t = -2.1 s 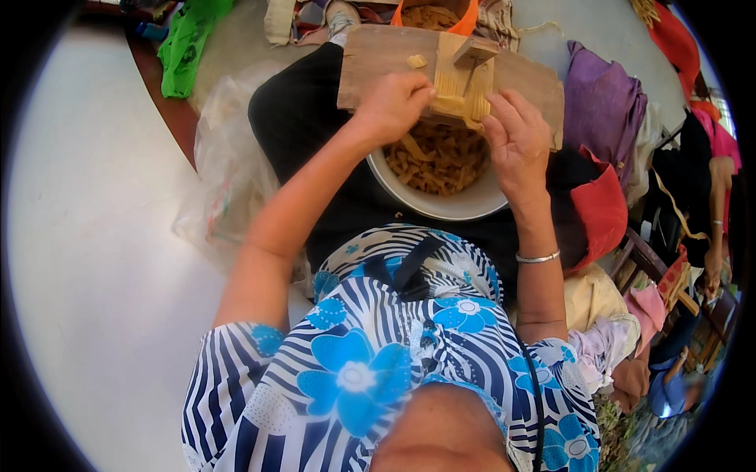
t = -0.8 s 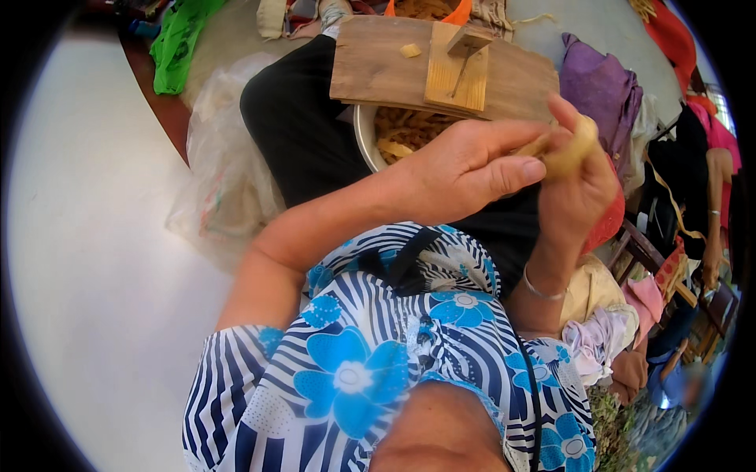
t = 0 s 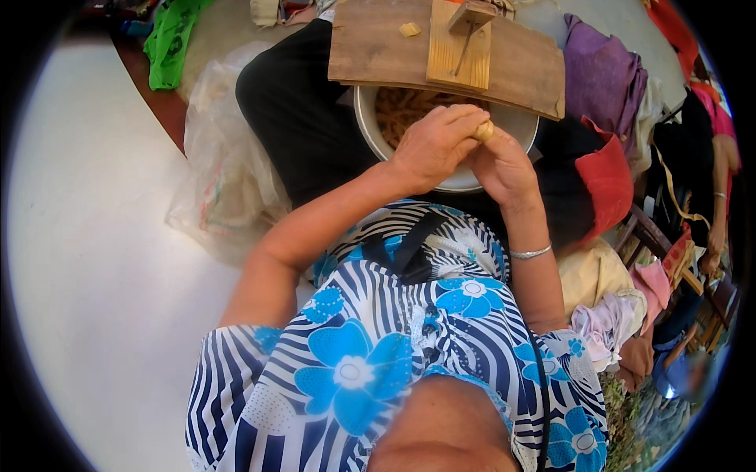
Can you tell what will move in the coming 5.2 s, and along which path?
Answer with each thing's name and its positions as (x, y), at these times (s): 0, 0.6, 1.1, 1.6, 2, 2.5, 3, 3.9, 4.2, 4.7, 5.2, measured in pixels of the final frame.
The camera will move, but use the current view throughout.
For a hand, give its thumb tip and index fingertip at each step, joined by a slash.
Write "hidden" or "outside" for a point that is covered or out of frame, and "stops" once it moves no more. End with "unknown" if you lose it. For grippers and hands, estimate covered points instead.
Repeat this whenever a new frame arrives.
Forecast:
yellow tofu skin strip: (483, 130) (471, 120) (470, 121) (474, 108) (462, 60) (445, 53) (461, 129) (398, 129) (471, 151) (511, 114) (493, 113)
left hand: (475, 140)/(485, 117) (455, 126)/(454, 126) (451, 115)/(446, 108) (458, 102)/(456, 105) (438, 52)/(443, 52) (415, 41)/(414, 36) (441, 127)/(446, 116) (445, 152)/(450, 150) (454, 153)/(442, 161) (501, 120)/(516, 125) (475, 127)/(473, 128)
right hand: (484, 121)/(465, 117) (496, 109)/(498, 98) (487, 132)/(494, 135) (496, 107)/(488, 102) (494, 65)/(488, 64) (493, 76)/(487, 66) (474, 144)/(468, 147) (457, 144)/(461, 119) (480, 130)/(489, 141) (504, 105)/(501, 81) (492, 113)/(492, 102)

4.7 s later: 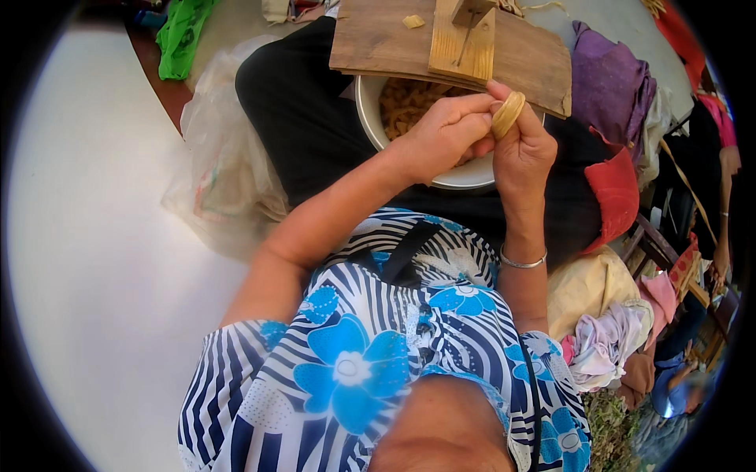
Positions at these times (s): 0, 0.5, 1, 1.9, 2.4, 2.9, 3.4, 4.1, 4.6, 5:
yellow tofu skin strip: (507, 114) (491, 116) (487, 127) (479, 121) (488, 117) (472, 59) (431, 45) (490, 143) (491, 107) (482, 132)
left hand: (496, 120)/(512, 125) (472, 130)/(471, 131) (477, 136)/(489, 115) (457, 125)/(455, 121) (476, 116)/(471, 115) (450, 54)/(452, 61) (420, 36)/(413, 38) (473, 94)/(469, 116) (483, 131)/(485, 133) (472, 157)/(466, 165)
right hand: (499, 105)/(496, 83) (489, 116)/(490, 105) (489, 124)/(469, 114) (506, 115)/(501, 110) (501, 109)/(494, 105) (505, 65)/(501, 65) (486, 67)/(485, 66) (476, 136)/(451, 134) (493, 111)/(489, 85) (483, 125)/(475, 116)

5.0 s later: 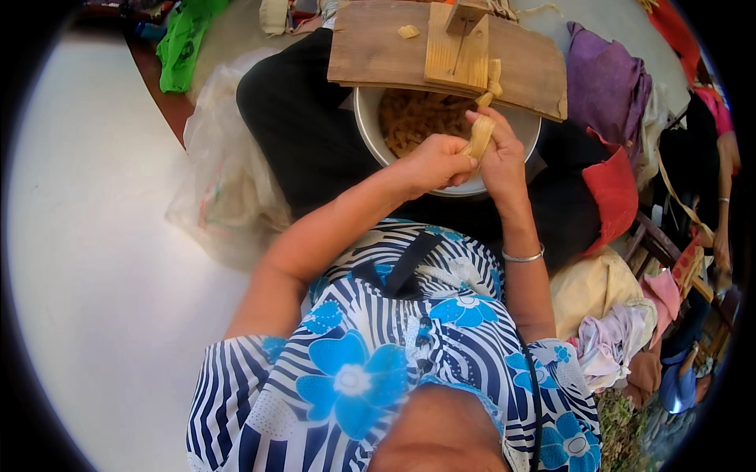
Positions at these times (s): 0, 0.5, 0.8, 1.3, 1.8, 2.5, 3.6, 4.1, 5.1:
yellow tofu skin strip: (480, 137) (480, 142) (483, 142) (488, 124) (448, 85) (452, 98) (452, 124) (448, 113) (447, 133)
left hand: (470, 162)/(465, 170) (459, 142)/(471, 130) (472, 154)/(485, 128) (478, 121)/(473, 132) (435, 111)/(446, 120) (439, 129)/(447, 125) (449, 123)/(448, 117) (436, 116)/(445, 101) (439, 125)/(434, 135)
right hand: (481, 130)/(472, 121) (475, 140)/(458, 141) (484, 136)/(465, 125) (493, 130)/(487, 123) (508, 125)/(518, 102) (445, 146)/(443, 136) (457, 123)/(449, 114) (454, 119)/(445, 109) (460, 151)/(461, 151)

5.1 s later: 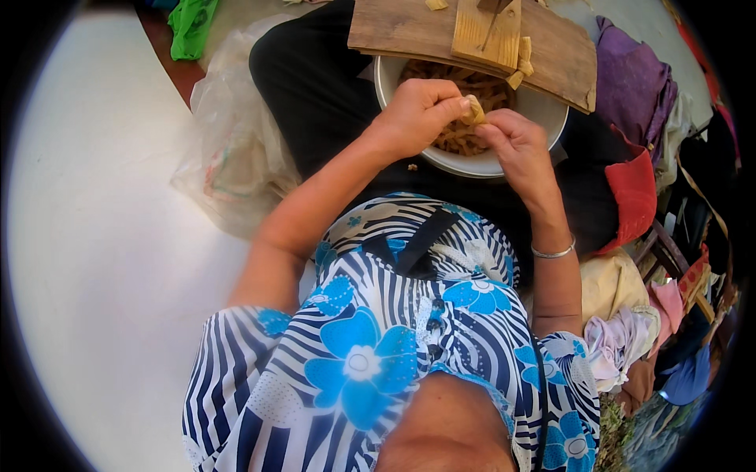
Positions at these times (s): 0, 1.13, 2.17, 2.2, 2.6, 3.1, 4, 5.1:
yellow tofu skin strip: (472, 111) (506, 50) (478, 94) (478, 94) hidden hidden hidden hidden
long yellow tofu skin strip: hidden hidden hidden hidden hidden hidden (371, 136) (418, 112)
left hand: (465, 102)/(458, 112) (483, 41)/(490, 43) (466, 87)/(470, 72) (466, 91)/(470, 76) (438, 101)/(435, 98) (487, 88)/(486, 80) (275, 145)/(300, 140) (376, 97)/(360, 57)
right hand: (484, 131)/(484, 131) (536, 62)/(530, 55) (556, 60)/(559, 50) (553, 58)/(557, 47) (536, 100)/(542, 90) (514, 110)/(519, 102) (559, 186)/(570, 169) (481, 181)/(504, 182)

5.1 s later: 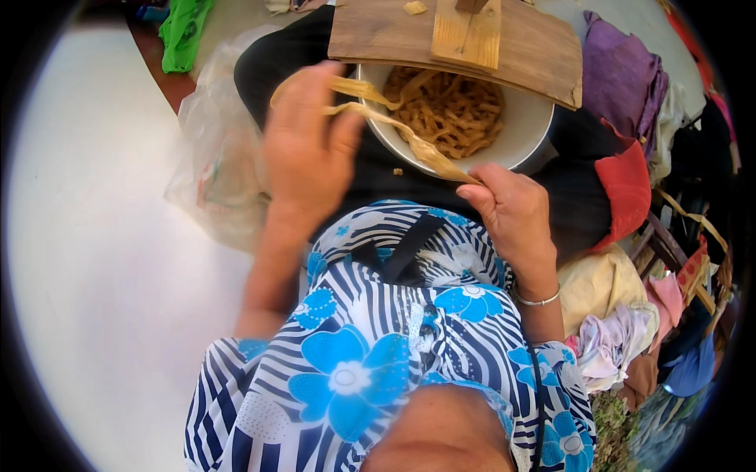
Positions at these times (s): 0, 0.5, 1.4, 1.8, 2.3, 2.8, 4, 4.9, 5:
long yellow tofu skin strip: (396, 127) (502, 152) (508, 98) (506, 99) (498, 76) (457, 79) (450, 48) (496, 71) (493, 76)
left hand: (354, 116)/(336, 79) (497, 148)/(481, 144) (494, 113)/(493, 111) (497, 107)/(506, 83) (483, 73)/(479, 72) (428, 85)/(427, 77) (429, 39)/(428, 42) (490, 95)/(495, 101) (485, 104)/(487, 112)
right hand: (463, 190)/(486, 190) (514, 134)/(508, 149) (514, 96)/(511, 99) (504, 94)/(483, 85) (510, 81)/(511, 73) (542, 83)/(539, 68) (494, 50)/(493, 48) (496, 81)/(491, 56) (495, 83)/(489, 62)

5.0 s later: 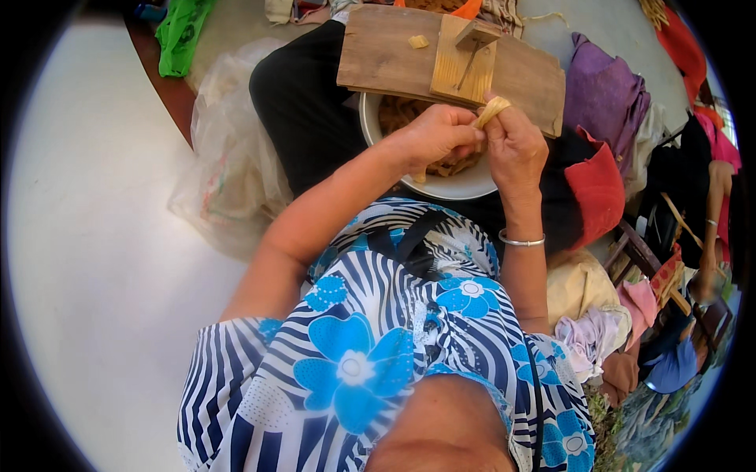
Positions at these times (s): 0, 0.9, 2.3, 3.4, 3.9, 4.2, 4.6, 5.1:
long yellow tofu skin strip: (490, 111) (490, 115) (471, 91) (501, 128) (490, 113) (484, 138) (495, 123) (459, 135)
left hand: (481, 136)/(482, 142) (481, 119)/(475, 122) (452, 85)/(453, 86) (472, 105)/(468, 123) (479, 129)/(484, 127) (467, 140)/(478, 127) (486, 126)/(485, 123) (444, 140)/(440, 137)
right hand: (491, 118)/(488, 99) (491, 123)/(489, 118) (496, 94)/(489, 95) (491, 135)/(459, 140) (497, 116)/(493, 107) (478, 135)/(463, 136) (486, 130)/(481, 120) (520, 118)/(520, 99)

